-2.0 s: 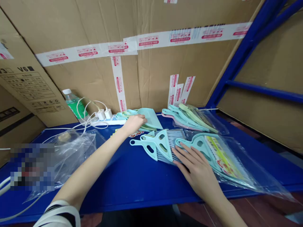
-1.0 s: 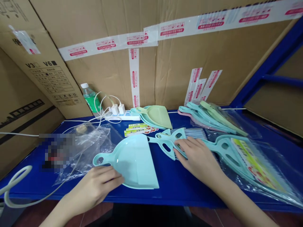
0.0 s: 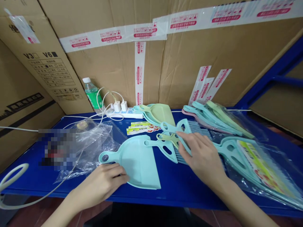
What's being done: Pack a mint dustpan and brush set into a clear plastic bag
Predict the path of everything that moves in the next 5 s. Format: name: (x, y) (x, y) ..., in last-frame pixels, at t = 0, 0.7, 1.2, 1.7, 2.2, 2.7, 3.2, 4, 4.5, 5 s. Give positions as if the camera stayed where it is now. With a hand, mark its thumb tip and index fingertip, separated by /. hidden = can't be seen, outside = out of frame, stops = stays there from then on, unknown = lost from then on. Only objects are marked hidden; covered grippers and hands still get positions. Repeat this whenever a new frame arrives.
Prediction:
mint dustpan: (135, 163) (137, 170) (136, 168) (136, 167) (136, 163) stops
mint hand brush: (187, 134) (155, 151) (136, 152) (131, 150) (124, 159) (124, 156) (128, 157) (134, 157) (137, 156) (131, 159)
mint hand brush: (169, 150) (169, 150) (169, 150) (169, 150) (171, 151) (174, 153) (184, 140) (191, 146) stops
light green hand brush: (173, 141) (173, 141) (184, 145) (180, 143) (168, 143) (173, 136) (185, 120) (183, 125) stops
left hand: (126, 181)/(130, 183) (139, 161)/(138, 150) (119, 152)/(120, 155) (112, 148)/(113, 148) (108, 155)/(110, 157) (107, 155)/(111, 157) unknown
right hand: (180, 139)/(174, 134) (147, 162)/(137, 158) (168, 136)/(166, 134) (164, 134)/(163, 135) (150, 143)/(149, 141) (156, 135)/(153, 135) (168, 116)/(163, 115) (162, 122)/(160, 118) (154, 150)/(147, 135) (148, 166)/(140, 150)

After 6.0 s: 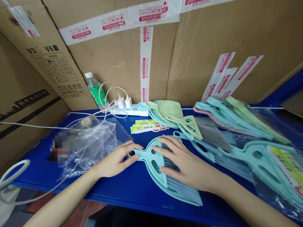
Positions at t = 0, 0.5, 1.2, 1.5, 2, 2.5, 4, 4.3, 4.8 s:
mint dustpan: (164, 170) (164, 170) (162, 171) (161, 171) (156, 169) (155, 169) (148, 173) (145, 174) (145, 174)
mint hand brush: (162, 161) (162, 162) (161, 163) (160, 164) (154, 163) (153, 164) (147, 167) (145, 168) (144, 168)
left hand: (138, 155)/(143, 150) (140, 151)/(144, 153) (140, 151)/(141, 155) (139, 151)/(142, 155) (133, 150)/(135, 153) (130, 149)/(136, 152) (126, 169)/(125, 162) (123, 171)/(122, 163) (121, 171)/(122, 163)
right hand: (159, 170)/(150, 150) (159, 169)/(147, 150) (157, 174)/(147, 149) (155, 185)/(146, 149) (159, 183)/(149, 144) (158, 178)/(148, 149) (158, 156)/(149, 143) (156, 131)/(151, 131) unknown

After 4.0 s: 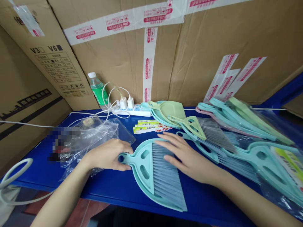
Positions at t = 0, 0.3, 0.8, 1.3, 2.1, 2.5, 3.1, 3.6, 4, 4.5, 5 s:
yellow-green label card: (150, 124) (150, 124) (147, 126) (143, 128) (169, 157) (172, 158) (168, 163) (164, 171) (164, 171) (165, 172) (166, 173)
right hand: (163, 155)/(153, 143) (160, 131)/(154, 131) unknown

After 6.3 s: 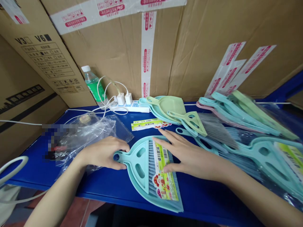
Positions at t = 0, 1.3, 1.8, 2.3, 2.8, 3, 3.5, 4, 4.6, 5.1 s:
mint dustpan: (149, 172) (156, 153) (157, 148) (163, 140) (173, 133) (177, 129) (162, 146) (159, 147) (154, 151) (154, 150)
mint hand brush: (147, 166) (153, 149) (155, 145) (161, 137) (171, 128) (175, 125) (160, 140) (156, 143) (151, 148) (151, 146)
yellow-green label card: (164, 172) (170, 150) (171, 146) (177, 139) (191, 132) (196, 129) (177, 142) (172, 145) (167, 149) (167, 149)
clear plastic bag: (92, 133) (92, 133) (93, 143) (98, 140) (102, 144) (103, 145) (99, 146) (104, 148) (112, 147) (117, 148)
left hand: (126, 168)/(124, 160) (121, 130)/(117, 130) (99, 132)/(103, 133) (121, 155)/(127, 159) (127, 143)/(122, 148) (123, 139)/(117, 137) (124, 141)/(121, 146) (129, 139)/(124, 147) (139, 147)/(137, 149) (104, 126)/(105, 130)
right hand: (159, 169)/(152, 138) (167, 141)/(157, 134) (169, 137)/(161, 130) (177, 130)/(169, 123) (189, 124)/(182, 115) (195, 122)/(188, 113) (174, 132)/(168, 127) (172, 135)/(164, 130) (167, 140)/(162, 137) (168, 140)/(162, 136)

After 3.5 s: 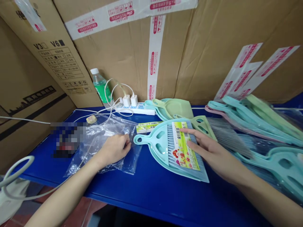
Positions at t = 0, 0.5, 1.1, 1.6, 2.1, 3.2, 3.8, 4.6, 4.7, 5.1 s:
mint dustpan: (169, 150) (165, 152) (160, 155) (160, 154) (160, 153) (157, 159) stops
mint hand brush: (167, 144) (163, 147) (157, 151) (157, 150) (158, 148) (156, 154) stops
yellow-green label card: (184, 147) (180, 150) (174, 154) (174, 153) (175, 153) (173, 159) (172, 165) (171, 163) (170, 160) (170, 160)
clear plastic bag: (105, 147) (110, 149) (118, 148) (122, 150) (131, 152) (135, 157) stops
left hand: (129, 143)/(126, 147) (135, 142)/(129, 149) (145, 151)/(142, 152) (110, 127)/(111, 130) (121, 135)/(120, 142) (124, 139)/(123, 145) (124, 139)/(122, 146) (125, 140)/(126, 146) stops
right hand: (182, 137)/(175, 130) (180, 140)/(171, 134) (175, 144)/(168, 141) (176, 145)/(168, 140) (176, 144)/(169, 139) (175, 156)/(172, 136) (176, 160)/(169, 144) (162, 193)/(150, 156) (162, 205)/(145, 165) (162, 209)/(145, 172)

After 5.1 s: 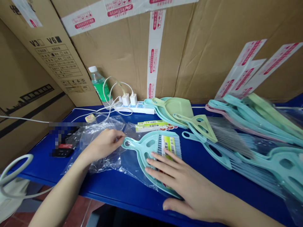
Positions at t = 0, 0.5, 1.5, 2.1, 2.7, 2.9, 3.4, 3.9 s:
yellow-green label card: (169, 160) (164, 157) (168, 162) stops
clear plastic bag: (135, 158) (134, 158) (140, 161) (143, 162) (143, 161) (145, 161) (151, 159) (155, 160)
left hand: (124, 138)/(126, 146) (119, 136)/(120, 143) (120, 139)/(121, 146) (122, 140)/(121, 148) (123, 138)/(121, 146) (126, 139)/(125, 145) (125, 136)/(125, 143) (124, 135)/(123, 143)
right hand: (160, 210)/(143, 172) (160, 208)/(142, 172) (164, 155)/(154, 140) (164, 157)/(153, 155) (164, 161)/(157, 156) (161, 168)/(155, 163) (163, 175)/(161, 166) (170, 174)/(168, 167)

